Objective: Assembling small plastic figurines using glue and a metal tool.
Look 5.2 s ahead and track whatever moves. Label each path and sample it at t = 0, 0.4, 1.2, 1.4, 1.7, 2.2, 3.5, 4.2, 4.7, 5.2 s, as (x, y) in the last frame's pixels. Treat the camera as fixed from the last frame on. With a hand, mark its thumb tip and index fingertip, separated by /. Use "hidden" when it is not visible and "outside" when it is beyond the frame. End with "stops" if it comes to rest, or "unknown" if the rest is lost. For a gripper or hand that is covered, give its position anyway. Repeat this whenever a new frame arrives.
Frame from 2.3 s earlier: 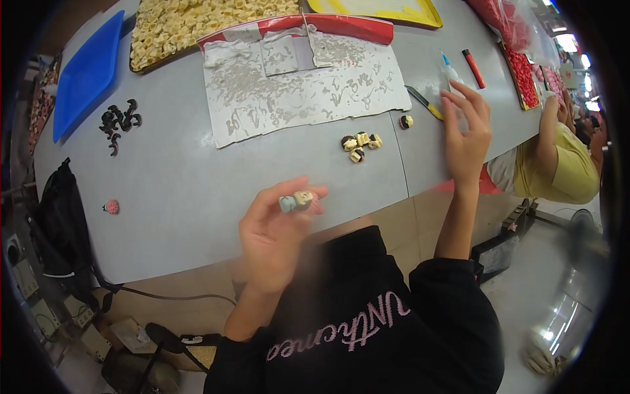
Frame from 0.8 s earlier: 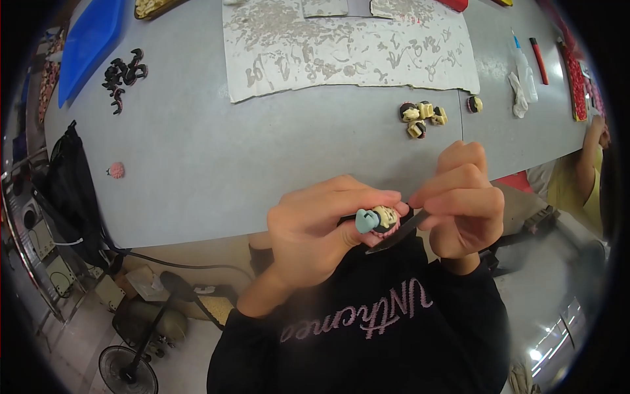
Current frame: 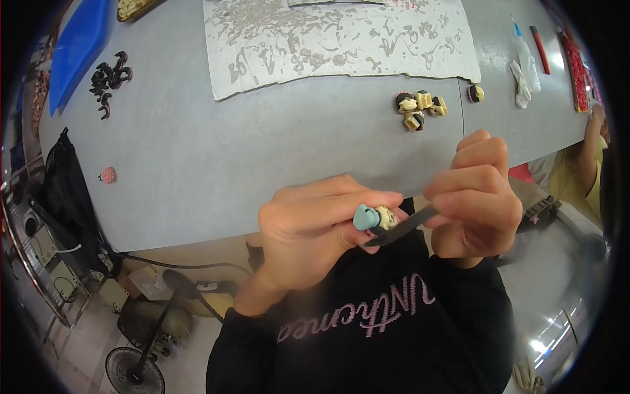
metal blade tool with yellow handle: (418, 218) (429, 229) (441, 215) (435, 208) (436, 209) (442, 199) (448, 189) (434, 224) (432, 226) (437, 232)
left hand: (379, 224)/(395, 195) (387, 226)/(385, 178) (377, 231)/(381, 184) (382, 235)/(387, 184) (373, 226)/(392, 187) (387, 228)/(385, 179) (369, 224)/(382, 178) (400, 240)/(383, 180) (397, 245)/(377, 187) (395, 245)/(379, 184)
right hand: (401, 216)/(439, 200) (422, 249)/(454, 220) (433, 222)/(464, 199) (434, 218)/(464, 192) (432, 222)/(465, 193) (440, 212)/(472, 186) (449, 203)/(476, 181) (424, 246)/(448, 214) (417, 247)/(439, 218) (420, 249)/(442, 225)

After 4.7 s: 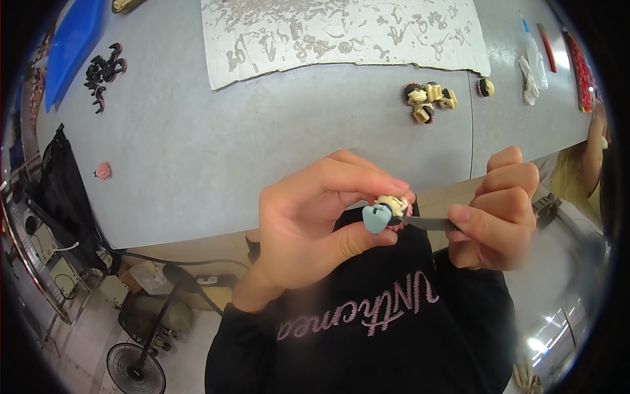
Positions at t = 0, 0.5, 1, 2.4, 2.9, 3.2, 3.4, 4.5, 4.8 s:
small figurine with pink hair and blue body: (387, 213) (388, 214) (387, 212) (385, 208) (362, 239) (359, 244) (355, 243) (352, 242) (348, 242)
metal blade tool with yellow handle: (443, 225) (448, 230) (446, 228) (443, 217) (467, 226) (402, 255) (391, 249) (425, 240) (406, 243)
left hand: (409, 244)/(387, 182) (407, 245)/(390, 179) (409, 240)/(400, 182) (408, 231)/(396, 174) (387, 233)/(358, 221) (387, 227)/(334, 253) (384, 224)/(327, 253) (390, 234)/(317, 236) (391, 239)/(316, 228)
right hand: (427, 245)/(451, 216) (430, 248)/(453, 223) (438, 246)/(456, 214) (437, 229)/(460, 206) (443, 235)/(469, 217) (390, 253)/(421, 239) (381, 244)/(415, 232) (409, 246)/(434, 225) (392, 248)/(430, 225)

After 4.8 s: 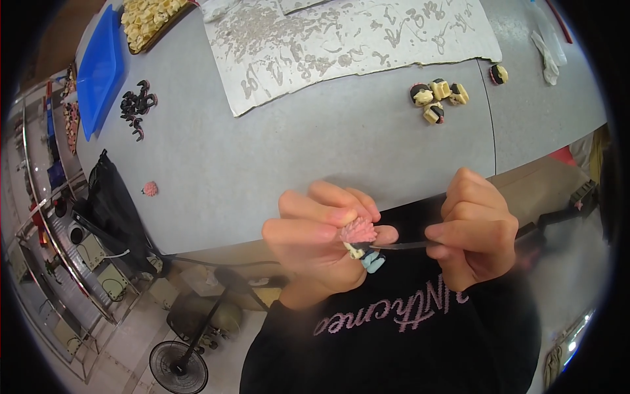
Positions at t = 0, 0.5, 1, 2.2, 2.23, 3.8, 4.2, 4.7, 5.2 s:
small figurine with pink hair and blue body: (362, 244) (383, 235) (314, 143) hidden hidden (318, 66) (291, 80) (306, 87) (319, 99)
metal blade tool with yellow handle: (419, 244) (422, 237) (514, 141) (515, 50) (510, 50) hidden (322, 29) (338, 50) (342, 61)
left hand: (407, 240)/(331, 232) (408, 221)/(348, 222) (317, 147)/(291, 127) (227, 107)/(199, 89) (230, 109)/(200, 91) (325, 89)/(275, 55) (325, 101)/(232, 67) (341, 124)/(226, 109) (339, 134)/(230, 121)
right hand: (409, 249)/(439, 227) (416, 241)/(439, 224) (522, 162)/(526, 158) (520, 67)/(518, 63) (519, 66)/(516, 62) outside (346, 28)/outside (351, 54)/(356, 12) (355, 73)/(367, 24)

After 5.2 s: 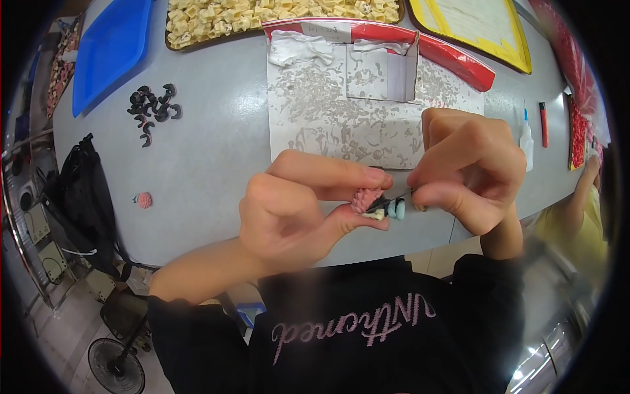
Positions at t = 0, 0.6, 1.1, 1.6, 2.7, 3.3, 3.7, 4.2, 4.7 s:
small figurine with pink hair and blue body: (377, 204) (383, 218) (379, 224) (383, 231) (388, 215) (385, 212) stops
metal blade tool with yellow handle: (407, 193) (426, 223) (424, 211) (431, 214) (443, 211) (430, 208) (428, 194) (433, 197) (418, 200)
left hand: (372, 220)/(318, 205) (369, 210)/(328, 219) (368, 216)/(317, 226) (358, 210)/(320, 231) (370, 213)/(330, 208) (372, 224)/(331, 203) (376, 236)/(331, 201) (373, 220)/(329, 197) (363, 209)/(310, 206)
right hand: (412, 205)/(430, 176) (443, 248)/(444, 200) (443, 236)/(446, 189) (447, 239)/(451, 192) (457, 247)/(461, 190) (442, 242)/(453, 186) (440, 231)/(453, 174) (448, 232)/(459, 175) (428, 226)/(436, 179)

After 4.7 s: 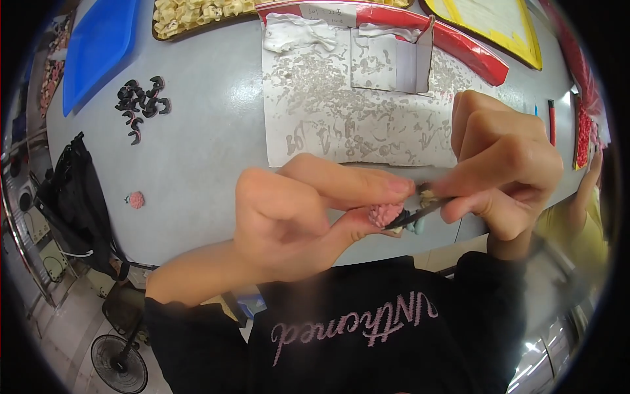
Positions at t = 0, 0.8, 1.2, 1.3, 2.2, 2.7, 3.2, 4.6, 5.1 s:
small figurine with pink hair and blue body: (395, 219) (395, 219) (396, 214) (396, 214) (401, 217) (399, 207) (394, 194) (382, 211) (388, 217)
metal blade tool with yellow handle: (433, 207) (450, 196) (434, 201) (433, 201) (434, 189) (425, 187) (430, 169) (440, 198) (435, 204)
left hand: (371, 213)/(312, 214) (371, 212)/(321, 210) (373, 207)/(311, 191) (373, 210)/(310, 195) (387, 216)/(327, 193) (382, 211)/(323, 189) (382, 203)/(324, 182) (369, 207)/(286, 196) (369, 209)/(295, 212)
right hand: (444, 237)/(453, 183) (470, 221)/(474, 173) (447, 222)/(458, 175) (443, 219)/(456, 174) (446, 203)/(457, 174) (436, 200)/(451, 170) (437, 194)/(459, 165) (447, 236)/(457, 181) (446, 236)/(455, 180)

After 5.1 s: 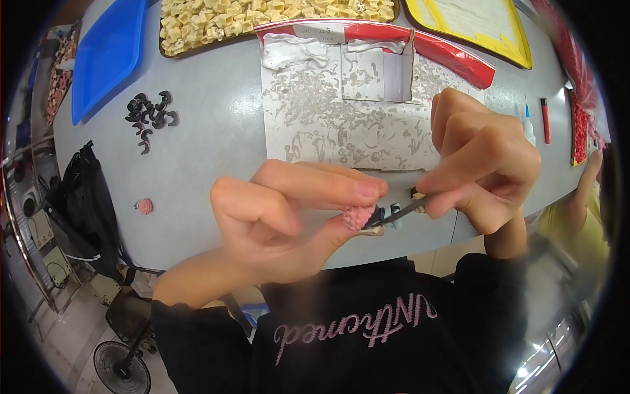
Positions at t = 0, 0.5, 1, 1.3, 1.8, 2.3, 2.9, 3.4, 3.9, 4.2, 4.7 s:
small figurine with pink hair and blue body: (370, 217) (356, 181) (205, 218) stops
small figurine with pink hair and blue body: (144, 206) (144, 206) (144, 206) (144, 206) (148, 206) (197, 224) (347, 160) (352, 209) (361, 216) (354, 226) (359, 244)
metal blade tool with yellow handle: (416, 204) (500, 68) (479, 60) (463, 65) (440, 78) (463, 93) (424, 144) (404, 174) (410, 194) (418, 212) (422, 237)
left hand: (358, 212)/(289, 214) (334, 179)/(327, 158) (210, 218)/(196, 208) (149, 226)/(125, 215) (150, 207)/(138, 196) (186, 237)/(175, 184) (335, 168)/(336, 120) (329, 234)/(351, 168) (326, 220)/(377, 191) (324, 226)/(370, 199) (354, 264)/(364, 213)
right hand: (428, 233)/(436, 181) (506, 79)/(503, 81) (487, 66)/(481, 66) (459, 69)/(461, 70) (445, 87)/(454, 84) (471, 103)/(468, 92) (422, 154)/(429, 129) (409, 179)/(414, 155) (411, 206)/(425, 176) (414, 236)/(425, 204) (415, 263)/(420, 240)

